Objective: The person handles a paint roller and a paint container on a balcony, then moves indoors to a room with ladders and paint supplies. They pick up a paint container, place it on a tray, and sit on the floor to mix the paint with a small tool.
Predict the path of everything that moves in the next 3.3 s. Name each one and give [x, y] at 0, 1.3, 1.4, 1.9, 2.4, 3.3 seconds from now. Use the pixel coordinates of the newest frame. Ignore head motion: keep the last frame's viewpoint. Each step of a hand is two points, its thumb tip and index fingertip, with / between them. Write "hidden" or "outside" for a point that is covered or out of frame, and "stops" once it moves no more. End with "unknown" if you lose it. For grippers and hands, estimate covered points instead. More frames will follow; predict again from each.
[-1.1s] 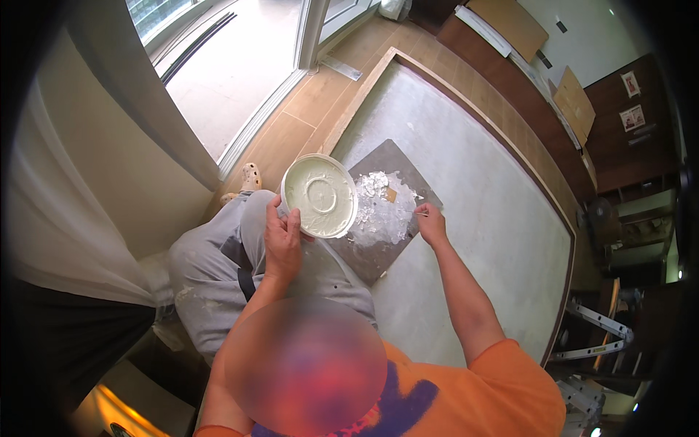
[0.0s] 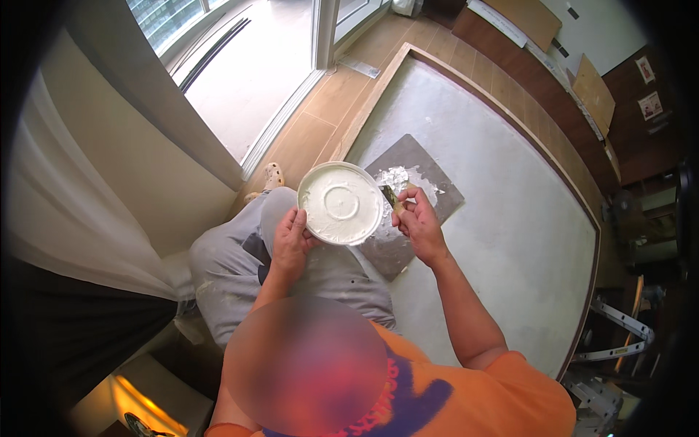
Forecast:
round white plastic lid coated with paste: [341, 203] [346, 222] [346, 222] [344, 204] [320, 217] [314, 233]
small metal scraper: [394, 202] [365, 196] [365, 195] [369, 192] [329, 196] [311, 207]
left hand: [301, 210]/[314, 205] [308, 219]/[314, 210] [307, 218]/[313, 210] [311, 220]/[313, 213] [322, 252]/[306, 228] [319, 269]/[320, 263]
right hand: [398, 210]/[399, 200] [377, 198]/[372, 188] [378, 197]/[372, 186] [381, 193]/[373, 184] [336, 196]/[332, 190] [315, 205]/[314, 200]

